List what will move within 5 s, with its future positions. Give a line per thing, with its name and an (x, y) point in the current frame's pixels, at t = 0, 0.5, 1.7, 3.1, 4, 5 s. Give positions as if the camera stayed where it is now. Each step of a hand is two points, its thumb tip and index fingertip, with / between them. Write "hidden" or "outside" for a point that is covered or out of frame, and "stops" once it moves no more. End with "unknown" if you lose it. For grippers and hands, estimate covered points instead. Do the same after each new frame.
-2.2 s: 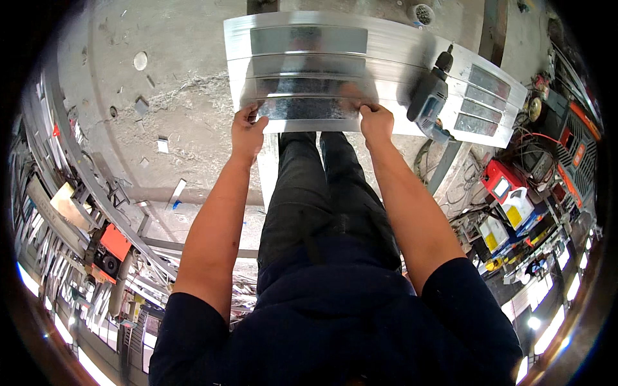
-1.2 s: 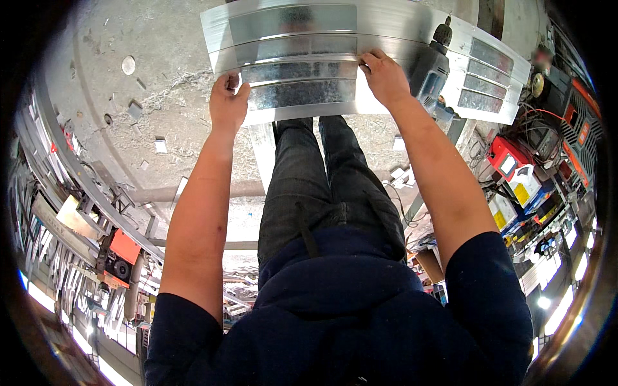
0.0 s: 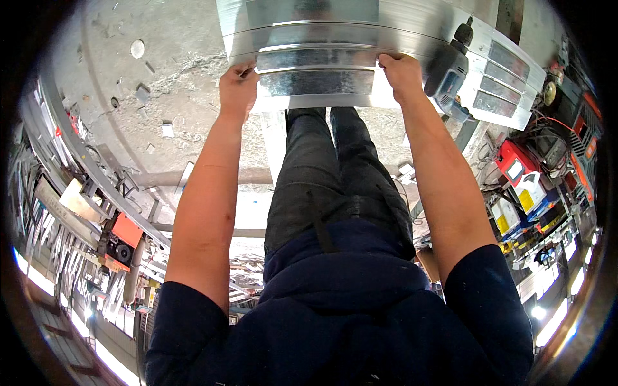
dark blue electric drill: (448, 73) (448, 73) (448, 73) (448, 73) (442, 59) (449, 66)
left hand: (256, 73)/(253, 65) (253, 72)/(253, 64) (253, 55)/(249, 47) (247, 28)/(246, 21) (320, 243)/(313, 247) (191, 278)/(195, 275)
right hand: (380, 57)/(379, 59) (378, 58)/(378, 60) (382, 42)/(380, 42) (382, 19)/(378, 18) (421, 67)/(453, 69) (436, 73)/(451, 75)

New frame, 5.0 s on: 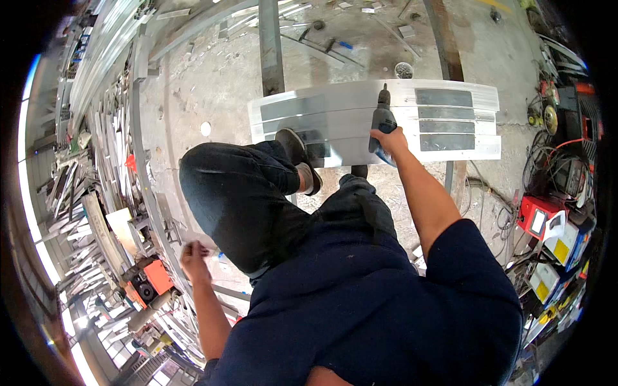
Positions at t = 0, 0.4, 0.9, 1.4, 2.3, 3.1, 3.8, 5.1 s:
dark blue electric drill: (383, 124) (342, 161) (320, 180) (323, 172) (323, 164) (324, 163) stops
left hand: (195, 241)/(198, 242) (331, 144)/(336, 159) (320, 171)/(323, 174) (321, 165)/(323, 169) (321, 160)/(314, 172) (320, 160)/(315, 172) (324, 160)/(315, 172) (318, 155)/(320, 166)
right hand: (372, 131)/(399, 133) (349, 166)/(357, 173) (334, 206)/(334, 177) (332, 197)/(336, 170) (326, 182)/(329, 163) (327, 185)/(329, 164) (328, 182)/(331, 162) (326, 178)/(328, 161)

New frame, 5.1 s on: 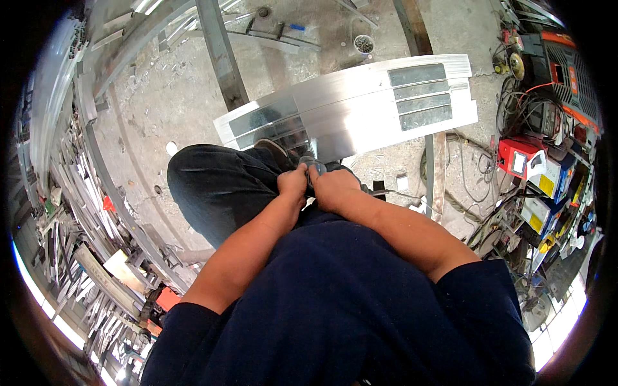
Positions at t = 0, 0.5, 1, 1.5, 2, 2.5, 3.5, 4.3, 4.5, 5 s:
dark blue electric drill: (311, 167) (306, 162) (305, 151) (302, 149) (302, 146) (303, 147) (303, 145) (305, 149) stops
left hand: (303, 163)/(307, 172) (299, 160)/(304, 167) (297, 150)/(302, 160) (296, 149)/(293, 160) (298, 147)/(294, 159) (298, 146)/(296, 160) (297, 149)/(297, 159) (298, 148)/(299, 158) stops
right hand: (322, 190)/(317, 170) (322, 191)/(315, 163) (319, 181)/(313, 153) (312, 175)/(308, 150) (313, 175)/(310, 148) (315, 177)/(311, 148) (315, 173)/(311, 151) (317, 175)/(311, 150) (318, 177)/(311, 150) (323, 181)/(312, 153)

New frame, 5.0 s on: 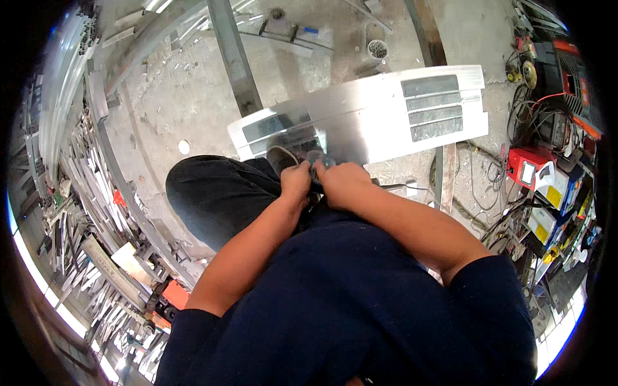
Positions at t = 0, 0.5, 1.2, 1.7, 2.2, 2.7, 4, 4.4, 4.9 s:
dark blue electric drill: (317, 164) (409, 141) (417, 132) (376, 136) (306, 153) (309, 145) stops
left hand: (309, 159)/(315, 167) (202, 179)/(200, 170) (223, 182)/(223, 183) (141, 152)/(147, 149) (299, 142)/(304, 151) (300, 139)/(304, 150) (309, 142)/(302, 156) (307, 142)/(298, 157) (310, 141)/(304, 144)
right hand: (333, 193)/(324, 165) (417, 157)/(417, 151) (423, 150)/(423, 142) (382, 161)/(389, 132) (325, 177)/(312, 145) (322, 170)/(313, 143) (317, 175)/(318, 144) (314, 171)/(314, 149) (312, 158)/(313, 135)

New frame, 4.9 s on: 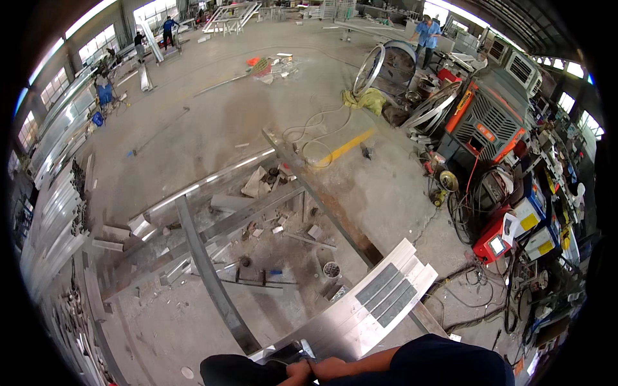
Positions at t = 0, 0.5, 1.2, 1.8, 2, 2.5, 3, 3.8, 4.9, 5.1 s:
dark blue electric drill: (309, 364) (307, 365) (305, 363) (296, 363) (301, 358) (298, 357) (298, 356) stops
left hand: (307, 360)/(304, 364) (303, 359)/(302, 365) (300, 355)/(297, 359) (289, 365)/(293, 370) (294, 360)/(299, 365) (289, 358)/(290, 364) (290, 357)/(292, 363) stops

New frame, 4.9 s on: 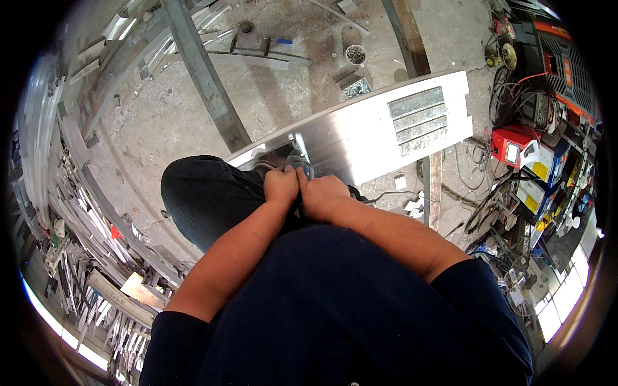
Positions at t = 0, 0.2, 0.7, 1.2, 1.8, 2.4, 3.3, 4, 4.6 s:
dark blue electric drill: (299, 167) (300, 165) (317, 178) (392, 161) (378, 170) (364, 192) (365, 236) (410, 241) (439, 235)
left hand: (289, 168)/(287, 173) (291, 164)/(289, 171) (296, 169)/(301, 176) (168, 283)/(171, 277) (274, 320)/(279, 318) (276, 296)/(279, 295) (330, 256)/(330, 250) (327, 285)/(332, 281) (242, 232)/(242, 234)
right hand: (308, 199)/(303, 167) (309, 196)/(302, 165) (333, 198)/(328, 160) (402, 179)/(398, 155) (391, 183)/(388, 167) (376, 204)/(372, 187) (368, 249)/(373, 243) (416, 260)/(418, 255) (448, 250)/(445, 251)

